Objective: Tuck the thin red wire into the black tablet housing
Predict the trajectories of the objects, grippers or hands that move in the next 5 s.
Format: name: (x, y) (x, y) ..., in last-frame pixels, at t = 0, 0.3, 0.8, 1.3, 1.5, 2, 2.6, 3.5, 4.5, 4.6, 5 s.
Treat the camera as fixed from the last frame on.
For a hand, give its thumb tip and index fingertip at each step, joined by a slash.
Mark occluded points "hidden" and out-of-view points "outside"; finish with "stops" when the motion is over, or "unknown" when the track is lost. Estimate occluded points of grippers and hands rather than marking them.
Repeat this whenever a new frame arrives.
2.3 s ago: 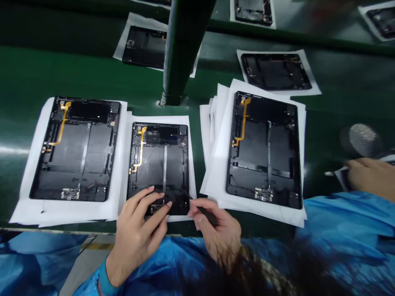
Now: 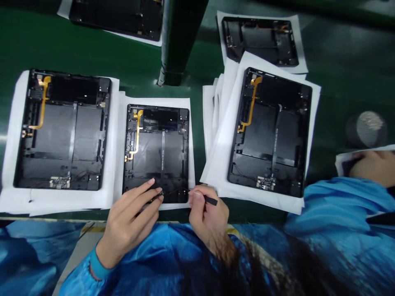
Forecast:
black plastic pry stick: (205, 198) (206, 197) (206, 196) (205, 197) (206, 196) (197, 211) (187, 221) (189, 216) (198, 209) (197, 208) (198, 202)
left hand: (156, 204)/(161, 201) (157, 205)/(162, 201) (159, 203)/(163, 200) (159, 203)/(163, 200) (161, 205)/(164, 201) (160, 202)/(165, 199) (159, 202)/(164, 198) (159, 203)/(164, 198) (160, 202)/(171, 194) (161, 201)/(171, 195) (162, 200)/(172, 192)
right hand: (195, 192)/(188, 193) (195, 190)/(188, 192) (195, 190)/(188, 192) (196, 191)/(189, 193) (195, 192)/(189, 193) (185, 205)/(180, 205) (178, 213)/(168, 204) (180, 209)/(170, 205) (184, 203)/(178, 200) (184, 203)/(177, 198) (188, 199)/(181, 194)

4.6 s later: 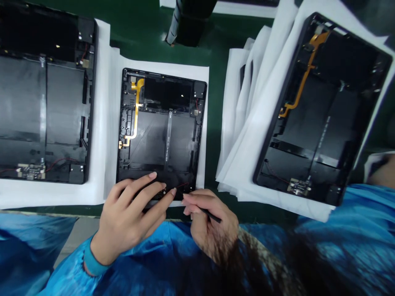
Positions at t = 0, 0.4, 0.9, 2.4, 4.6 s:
black plastic pry stick: (207, 213) (208, 205) (209, 203) (208, 205) (194, 222)
left hand: (161, 200)/(174, 193) (162, 198)/(176, 189) (165, 199)/(178, 188) (164, 196)/(179, 187) (161, 206)/(161, 194)
right hand: (190, 203)/(182, 199) (195, 199)/(187, 194) (195, 198)/(189, 191) (191, 197)/(188, 189) (172, 200)/(171, 205)

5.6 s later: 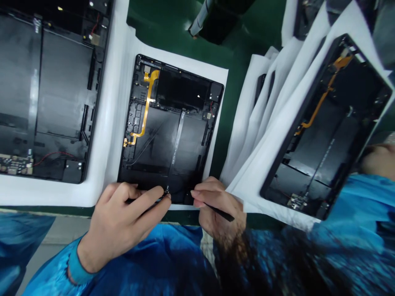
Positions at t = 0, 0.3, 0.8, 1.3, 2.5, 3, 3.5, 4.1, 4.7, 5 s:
black plastic pry stick: (215, 210) (215, 210) (213, 221) (202, 227) (223, 213) (222, 218) (221, 216) (215, 217) stops
thin red wire: (179, 192) (178, 192) (179, 192) (178, 193) (188, 193) (189, 193) (190, 193) (190, 194) (187, 192) (187, 192)
left hand: (156, 196)/(167, 197) (154, 197)/(167, 197) (161, 209)/(166, 196) (161, 209)/(168, 199) (173, 203)/(184, 188) (175, 204)/(185, 189) (174, 204)/(187, 187) (175, 205)/(185, 190) (167, 208)/(174, 188) (171, 204)/(183, 187)
right hand: (195, 196)/(186, 197) (200, 195)/(192, 195) (194, 207)/(187, 205) (182, 213)/(175, 208) (209, 200)/(200, 198) (207, 204)/(201, 199) (205, 203)/(199, 200) (200, 204)/(195, 200) (196, 206)/(196, 202) (196, 204)/(193, 202)

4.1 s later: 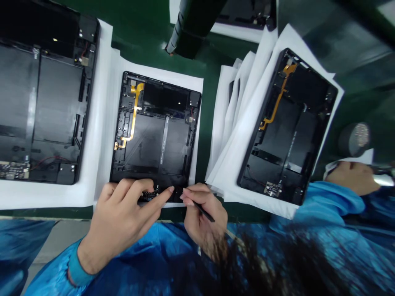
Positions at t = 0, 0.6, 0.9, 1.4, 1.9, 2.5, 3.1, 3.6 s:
black plastic pry stick: (200, 208) (201, 210) (199, 209) (202, 207) (197, 208) (187, 213) (185, 211) (205, 203)
thin red wire: (177, 189) (175, 189) (174, 188) (172, 190) (169, 191) (166, 192) (163, 192) (168, 189)
left hand: (163, 200)/(172, 186) (159, 206)/(165, 187) (160, 200)/(170, 183) (159, 203)/(164, 187) (158, 206)/(155, 190) (154, 200)/(157, 196) (152, 200)/(156, 196) (158, 196)/(162, 187)
right hand: (187, 198)/(181, 194) (185, 201)/(181, 195) (184, 199)/(180, 196) (185, 196)/(182, 196) (180, 200)/(176, 196) (173, 201)/(168, 203) (170, 201)/(166, 206) (191, 195)/(186, 192)

